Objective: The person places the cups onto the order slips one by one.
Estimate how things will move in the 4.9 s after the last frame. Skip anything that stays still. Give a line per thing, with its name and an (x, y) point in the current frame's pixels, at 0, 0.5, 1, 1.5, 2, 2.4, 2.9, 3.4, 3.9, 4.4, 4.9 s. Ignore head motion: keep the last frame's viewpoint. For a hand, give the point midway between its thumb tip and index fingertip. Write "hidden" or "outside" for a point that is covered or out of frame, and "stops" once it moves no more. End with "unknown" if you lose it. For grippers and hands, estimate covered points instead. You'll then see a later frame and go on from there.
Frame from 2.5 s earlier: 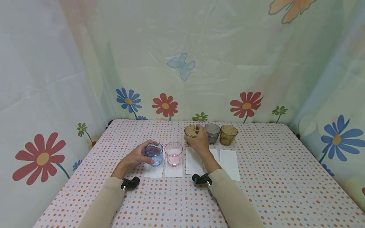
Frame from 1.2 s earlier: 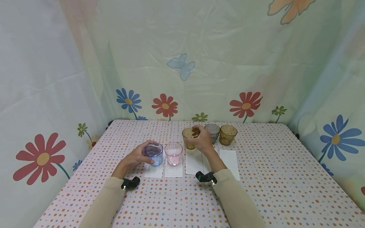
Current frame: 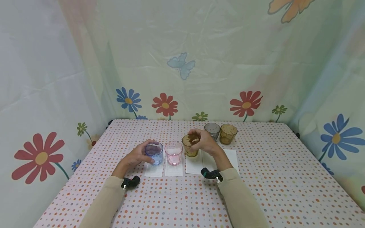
amber glass cup: (191, 145) (192, 148) (193, 150) stops
right hand: (197, 142) (199, 146) (200, 149) (200, 150) (201, 148) (205, 143) (208, 136) (204, 131) (205, 131) (211, 131) (222, 129)

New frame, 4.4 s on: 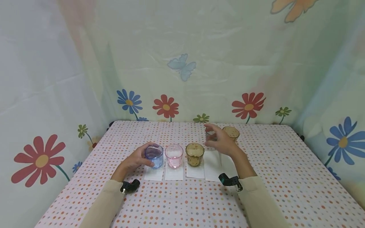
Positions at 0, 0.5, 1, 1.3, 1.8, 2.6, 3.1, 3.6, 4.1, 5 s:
right hand: (212, 134) (224, 132) (224, 130) (222, 129) (221, 128) (218, 130) (216, 132) stops

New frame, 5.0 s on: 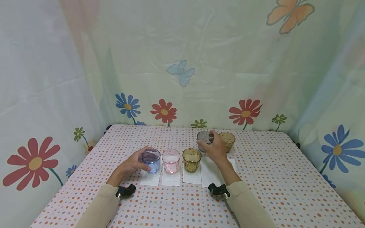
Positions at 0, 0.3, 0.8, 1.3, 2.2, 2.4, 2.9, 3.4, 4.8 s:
gray glass cup: (205, 141) (205, 141) (208, 140) (208, 141) (210, 143) (210, 145) (210, 147) (210, 152) (210, 160)
right hand: (213, 136) (213, 135) (215, 135) (215, 135) (217, 138) (217, 140) (216, 142) (216, 147) (217, 155)

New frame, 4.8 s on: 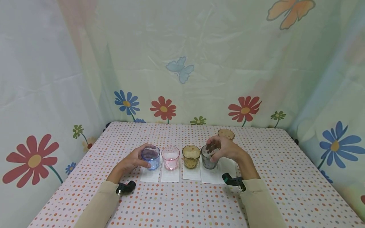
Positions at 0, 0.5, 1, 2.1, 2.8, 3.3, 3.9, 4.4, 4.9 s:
right hand: (216, 152) (216, 155) (216, 155) (216, 136) (227, 124) (228, 128) (230, 130) stops

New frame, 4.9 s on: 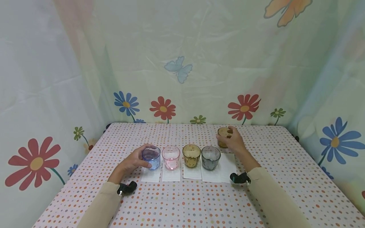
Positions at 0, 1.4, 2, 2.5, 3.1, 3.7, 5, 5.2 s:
amber glass cup: (225, 137) (225, 140) (228, 142) (227, 149) (229, 153) (228, 157) stops
right hand: (232, 131) (232, 133) (234, 136) (233, 141) (235, 146) (234, 151) (233, 155) (233, 155)

